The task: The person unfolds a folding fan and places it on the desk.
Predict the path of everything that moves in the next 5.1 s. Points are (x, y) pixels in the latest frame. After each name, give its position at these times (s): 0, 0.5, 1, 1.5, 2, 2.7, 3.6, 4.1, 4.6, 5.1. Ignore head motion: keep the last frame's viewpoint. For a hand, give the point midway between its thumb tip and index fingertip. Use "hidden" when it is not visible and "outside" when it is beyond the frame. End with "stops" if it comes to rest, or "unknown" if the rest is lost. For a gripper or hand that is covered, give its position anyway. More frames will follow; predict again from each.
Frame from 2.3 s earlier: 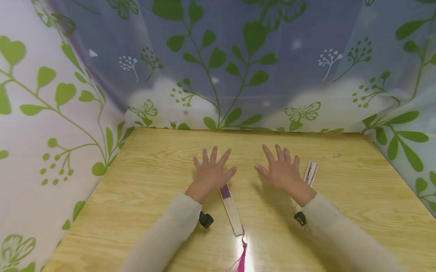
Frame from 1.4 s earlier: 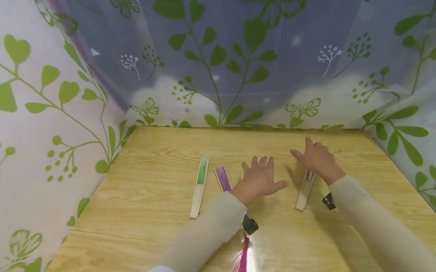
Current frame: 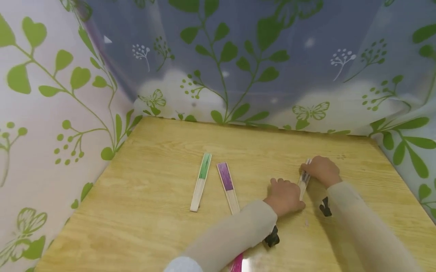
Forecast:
white folding fan with red blossoms: (304, 182) (288, 172) (275, 167) (264, 165) (258, 169) (250, 172) (250, 163) (252, 162) (252, 160) (251, 157)
left hand: (294, 199) (281, 192) (270, 183) (259, 179) (251, 176) (244, 176) (242, 172) (242, 171) (239, 172) (236, 168)
right hand: (303, 169) (289, 158) (273, 145) (264, 149) (256, 159) (250, 162) (254, 159) (257, 159) (259, 159) (261, 159)

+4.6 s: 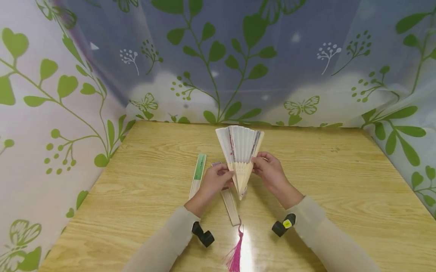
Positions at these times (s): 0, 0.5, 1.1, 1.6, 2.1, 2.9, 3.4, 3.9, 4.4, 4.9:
white folding fan with red blossoms: (240, 159) (240, 156) (240, 151) (241, 147) (239, 144) (238, 140) (235, 137) (233, 137) stops
left hand: (233, 171) (230, 167) (227, 163) (226, 161) (223, 159) (222, 154) (219, 152) stops
right hand: (252, 157) (254, 157) (258, 155) (261, 156) (263, 154) (266, 155) (266, 153) (267, 154) (259, 150) (256, 153)

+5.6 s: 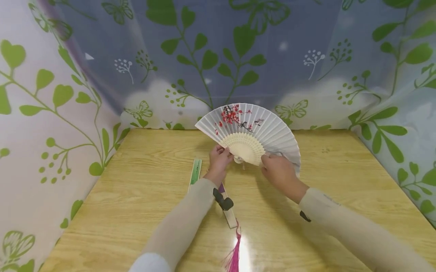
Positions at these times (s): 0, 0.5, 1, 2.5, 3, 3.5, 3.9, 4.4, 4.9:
white folding fan with red blossoms: (252, 136) (272, 146) (282, 163) (306, 171) stops
left hand: (227, 146) (244, 142) (255, 149) (260, 142) (233, 148) (219, 163) (215, 174) stops
right hand: (264, 165) (268, 176) (270, 181) (278, 168) (254, 168) (231, 182) (224, 191) (224, 199) (224, 197)

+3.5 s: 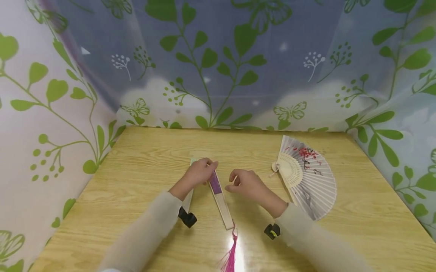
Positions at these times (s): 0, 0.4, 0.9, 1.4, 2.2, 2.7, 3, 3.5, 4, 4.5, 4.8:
purple folding fan with pink tassel: (219, 196) (218, 197) (219, 197) (221, 197) (222, 180) (225, 172) (228, 172) (229, 176) (229, 173) (231, 164) (231, 159)
left hand: (217, 163) (213, 174) (215, 177) (215, 175) (221, 164) (225, 163) (226, 165) (226, 172) (226, 167) (223, 163) (221, 161)
right hand: (228, 183) (221, 192) (221, 200) (222, 198) (225, 185) (227, 182) (229, 182) (230, 183) (230, 178) (234, 172) (238, 168)

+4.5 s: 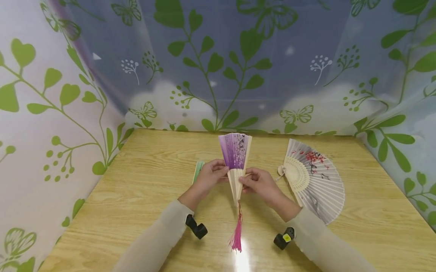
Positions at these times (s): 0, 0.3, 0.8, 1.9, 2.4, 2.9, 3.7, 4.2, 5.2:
purple folding fan with pink tassel: (236, 166) (237, 163) (237, 160) (237, 156) (238, 150) (244, 149) (248, 165) (248, 173) (248, 177)
left hand: (229, 165) (227, 163) (224, 162) (219, 160) (214, 156) (213, 148) (220, 146) (223, 152) (222, 156)
right hand: (239, 175) (243, 171) (245, 171) (249, 175) (250, 176) (247, 179) (230, 186) stops

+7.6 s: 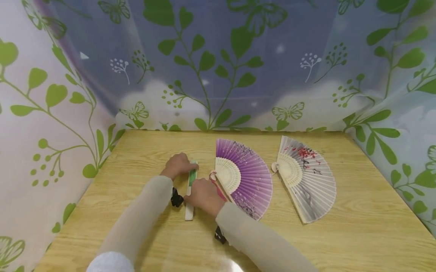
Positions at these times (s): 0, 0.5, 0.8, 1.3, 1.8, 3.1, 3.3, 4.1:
green folding fan: (191, 190) (198, 181) (202, 172) (213, 162) (222, 165) (232, 162) (233, 159) (229, 151)
left hand: (194, 166) (195, 157) (199, 148) (205, 139) (211, 150) (217, 155) (216, 154) (213, 152)
right hand: (192, 194) (197, 188) (200, 181) (210, 174) (219, 180) (225, 178) (225, 176) (229, 171)

